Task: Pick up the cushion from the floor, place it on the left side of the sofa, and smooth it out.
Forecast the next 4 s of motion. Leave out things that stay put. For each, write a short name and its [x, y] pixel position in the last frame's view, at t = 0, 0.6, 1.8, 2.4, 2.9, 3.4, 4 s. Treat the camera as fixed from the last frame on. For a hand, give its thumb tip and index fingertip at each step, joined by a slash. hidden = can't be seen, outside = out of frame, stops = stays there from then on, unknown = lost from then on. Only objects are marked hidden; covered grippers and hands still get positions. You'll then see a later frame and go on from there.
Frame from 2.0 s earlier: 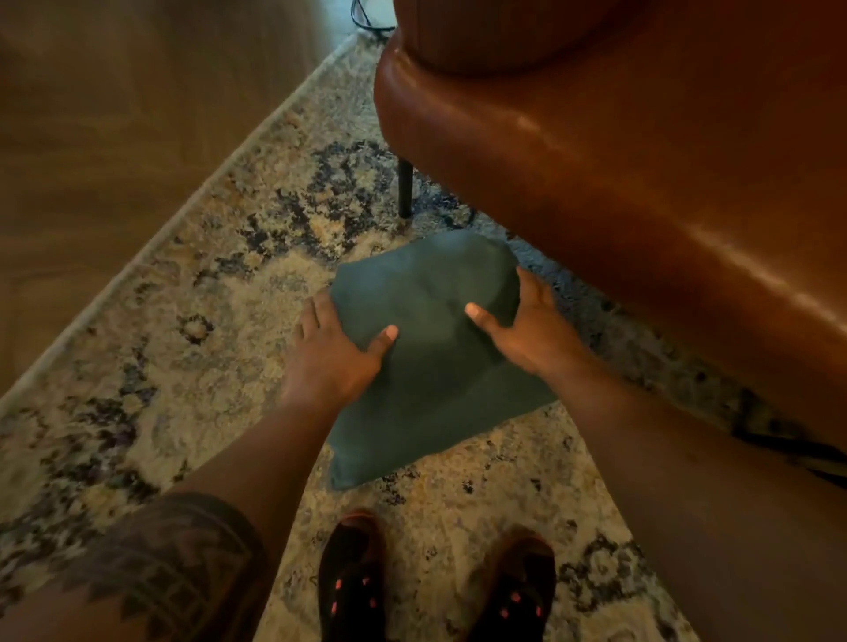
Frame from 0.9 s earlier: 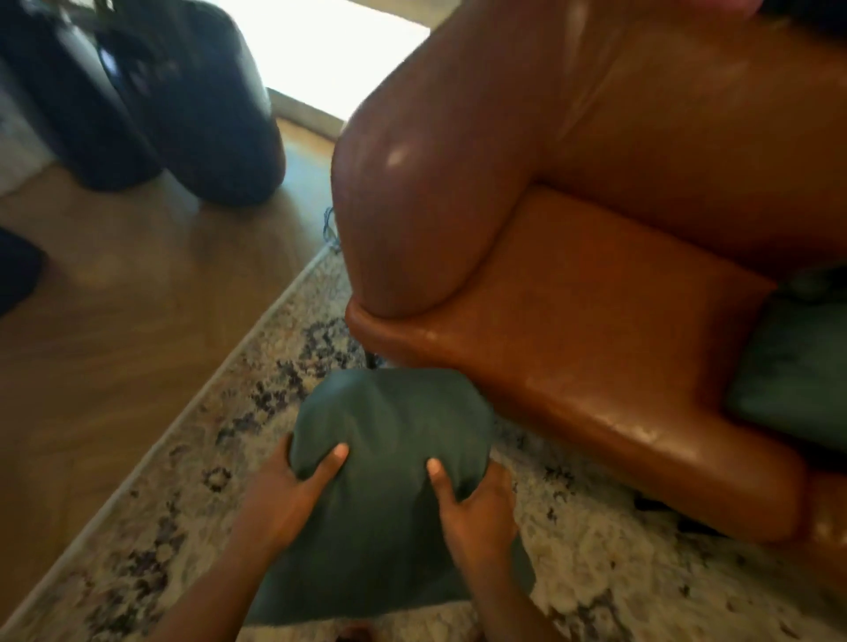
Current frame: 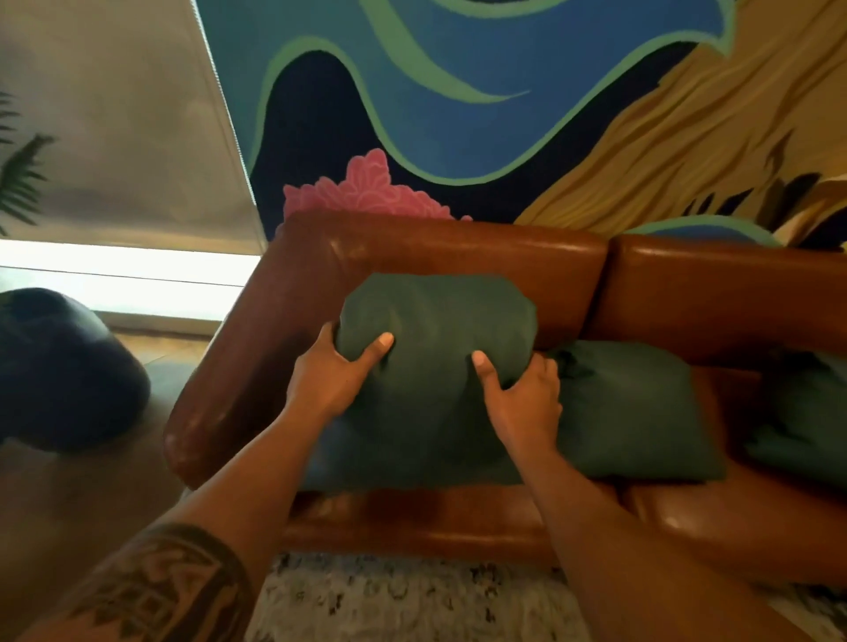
dark green cushion: [430, 387] [427, 334] [425, 343] [420, 333] [414, 348] [416, 343] [417, 338]
left hand: [389, 331]/[352, 324] [402, 304]/[379, 301] [423, 358]/[423, 325] [382, 295]/[382, 285] [366, 311]/[369, 308] [349, 290]/[349, 289] [360, 281]/[353, 275]
right hand: [482, 352]/[517, 361] [460, 326]/[482, 335] [424, 340]/[435, 310] [414, 296]/[420, 282] [392, 301]/[391, 290] [397, 299]/[397, 296] [404, 299]/[406, 297]

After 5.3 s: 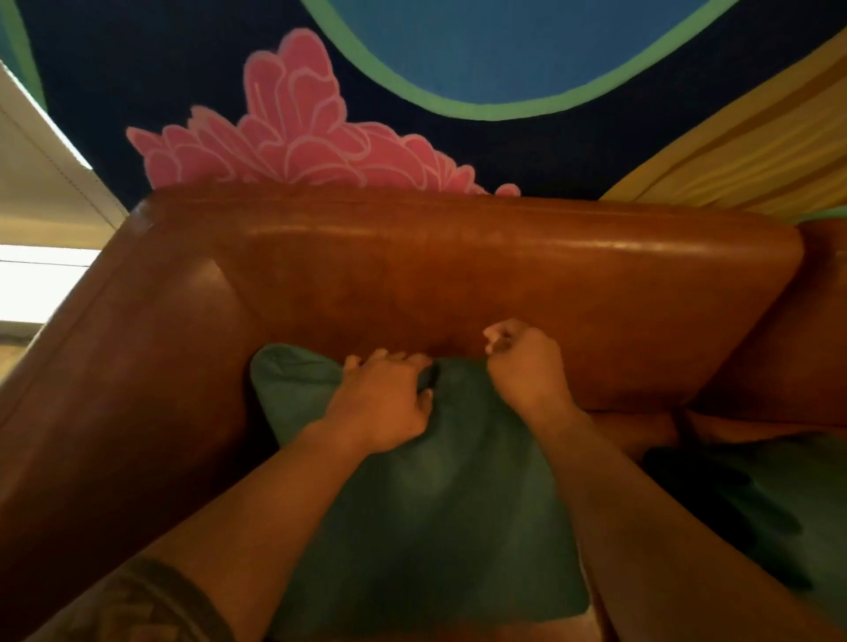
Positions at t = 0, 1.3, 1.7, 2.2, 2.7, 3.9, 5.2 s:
dark green cushion: [430, 483] [439, 493] [440, 488] [458, 443] [444, 447] [450, 453] [450, 456]
left hand: [429, 390]/[428, 357] [425, 401]/[421, 379] [426, 385]/[423, 373] [435, 334]/[444, 333] [394, 376]/[389, 347] [407, 385]/[400, 343] [414, 347]/[415, 338]
right hand: [499, 351]/[483, 343] [548, 346]/[554, 367] [551, 355]/[548, 362] [604, 326]/[602, 327] [455, 373]/[474, 340] [599, 362]/[585, 363] [565, 315]/[572, 306]

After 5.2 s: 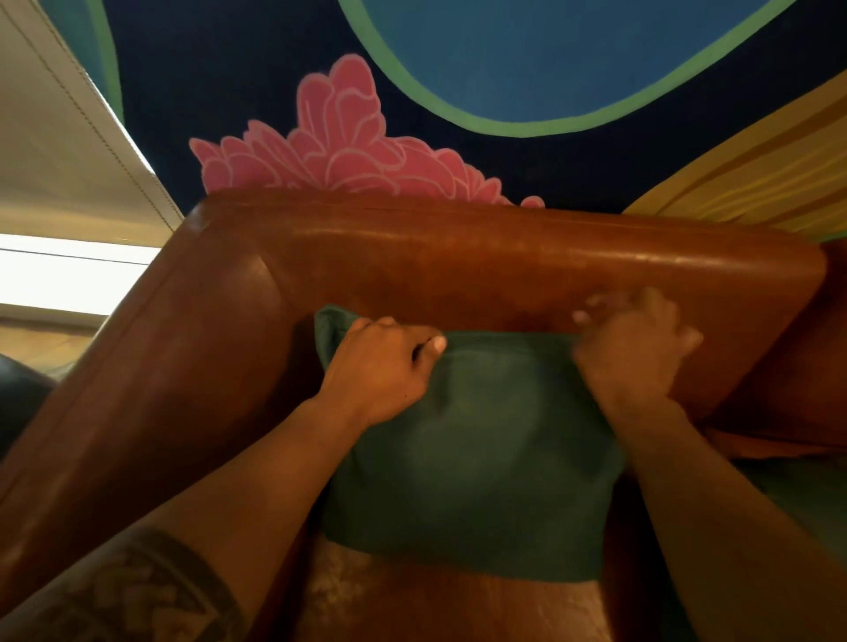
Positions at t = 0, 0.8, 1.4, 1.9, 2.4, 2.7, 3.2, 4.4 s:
dark green cushion: [470, 447] [490, 440] [474, 415] [478, 419] [476, 420] [478, 418] [477, 420] [477, 426]
left hand: [441, 342]/[441, 335] [442, 408]/[442, 362] [457, 401]/[461, 351] [464, 401]/[468, 348] [450, 395]/[465, 348] [454, 396]/[467, 349] [455, 398]/[467, 347] [441, 409]/[429, 348]
right hand: [584, 321]/[592, 312] [530, 394]/[535, 354] [477, 392]/[489, 341] [540, 384]/[524, 358] [468, 480]/[458, 410] [477, 546]/[465, 468] [484, 555]/[475, 525] [453, 377]/[471, 326]

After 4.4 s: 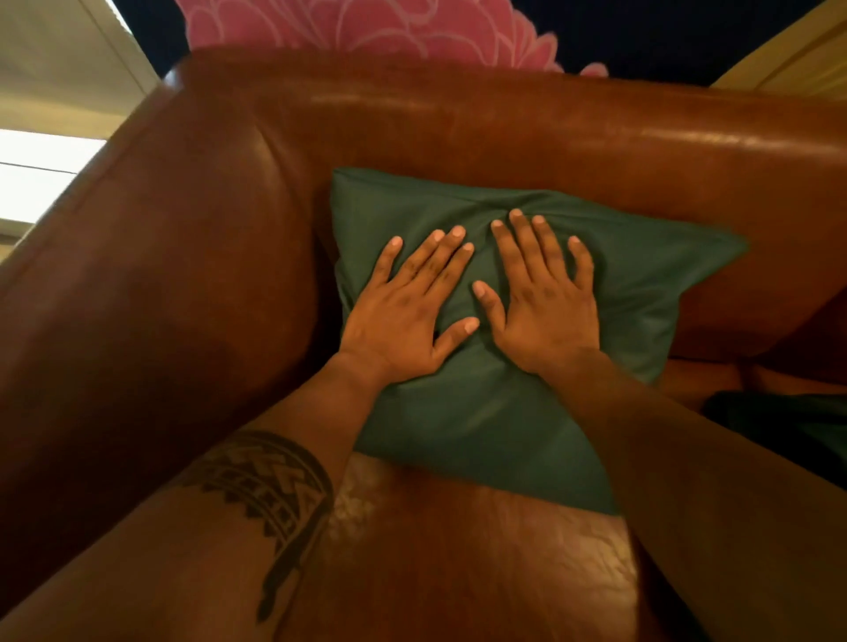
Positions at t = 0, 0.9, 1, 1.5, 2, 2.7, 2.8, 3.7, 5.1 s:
dark green cushion: [510, 338] [502, 337] [501, 336] [499, 331] [502, 340] [502, 334] [503, 334] [498, 345] [489, 312]
left hand: [469, 317]/[458, 245] [420, 414]/[402, 366] [432, 344]/[419, 293] [450, 274]/[444, 218] [448, 267]/[442, 205] [459, 353]/[460, 294] [457, 356]/[460, 297] [390, 234]/[414, 171] [338, 197]/[349, 194]
right hand: [485, 280]/[509, 221] [488, 277]/[513, 216] [486, 276]/[513, 216] [448, 278]/[472, 219] [573, 295]/[604, 230] [473, 356]/[487, 299] [475, 359]/[487, 303] [631, 276]/[631, 222] [617, 192]/[624, 195]

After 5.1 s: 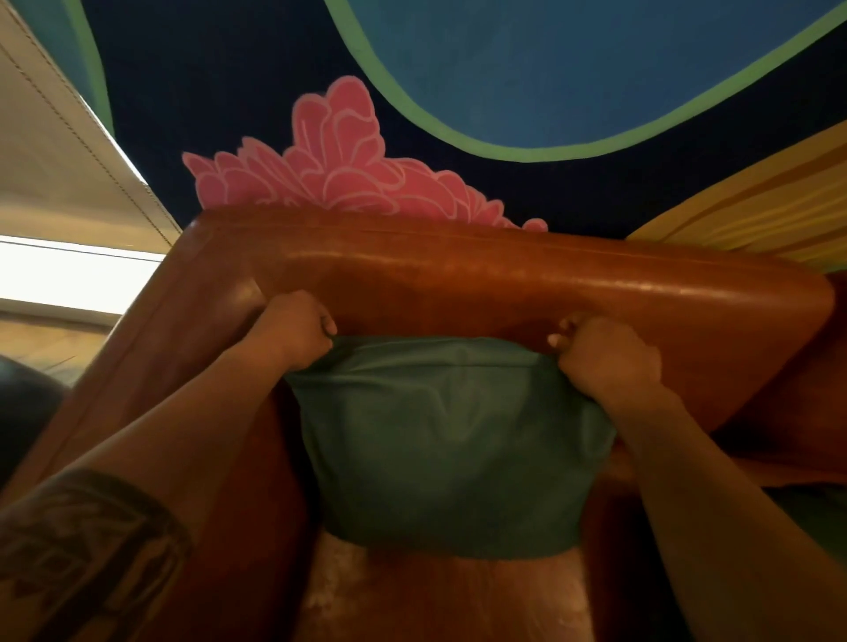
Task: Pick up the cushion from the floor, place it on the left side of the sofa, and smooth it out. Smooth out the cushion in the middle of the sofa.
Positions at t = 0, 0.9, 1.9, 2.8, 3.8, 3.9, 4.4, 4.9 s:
dark green cushion: [453, 439] [462, 424] [459, 427] [465, 435] [465, 419] [463, 419] [458, 427] [452, 436]
left hand: [324, 339]/[333, 334] [331, 301]/[314, 319] [392, 359]/[387, 309] [379, 391]/[388, 364] [416, 421]/[415, 367] [398, 420]/[391, 365] [385, 442]/[358, 381] [612, 388]/[599, 349]
right hand: [553, 338]/[561, 334] [616, 287]/[642, 338] [557, 360]/[569, 331] [547, 399]/[557, 345] [500, 430]/[506, 382] [519, 435]/[529, 387] [538, 465]/[608, 409] [661, 407]/[661, 375]

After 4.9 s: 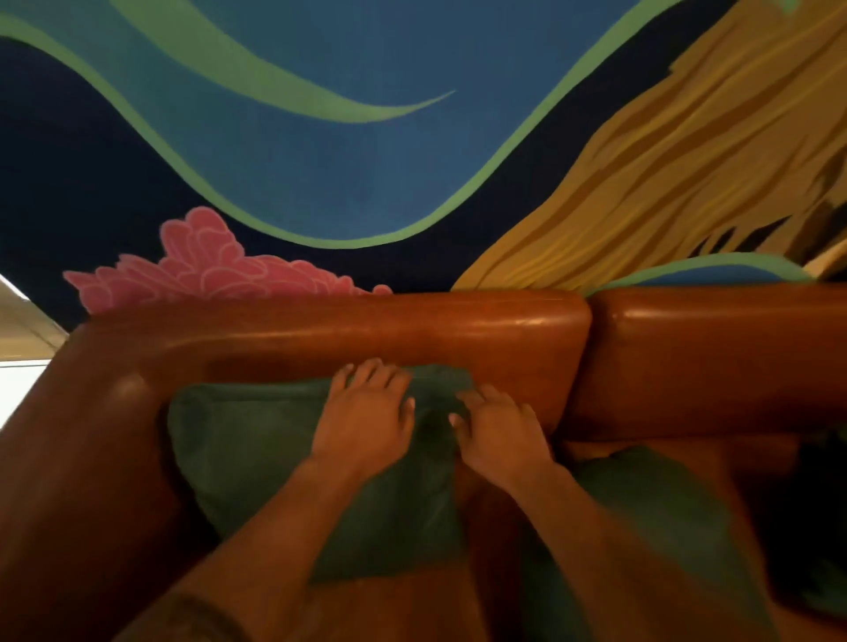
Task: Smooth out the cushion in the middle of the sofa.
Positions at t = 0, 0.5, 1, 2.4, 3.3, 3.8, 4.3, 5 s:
dark green cushion: [642, 556] [642, 556] [642, 556] [621, 570] [632, 473] [635, 473] [624, 468] [616, 468]
left hand: [409, 405]/[407, 379] [510, 360]/[472, 335] [679, 428]/[623, 401] [575, 501]/[554, 500] [576, 428]/[571, 437] [568, 432]/[563, 434] [544, 399]/[533, 403] [732, 392]/[710, 399]
right hand: [452, 412]/[460, 389] [595, 377]/[592, 332] [786, 419]/[763, 377] [669, 472]/[686, 455] [734, 411]/[728, 417] [738, 412]/[760, 408] [728, 403]/[729, 396] [744, 423]/[748, 400]

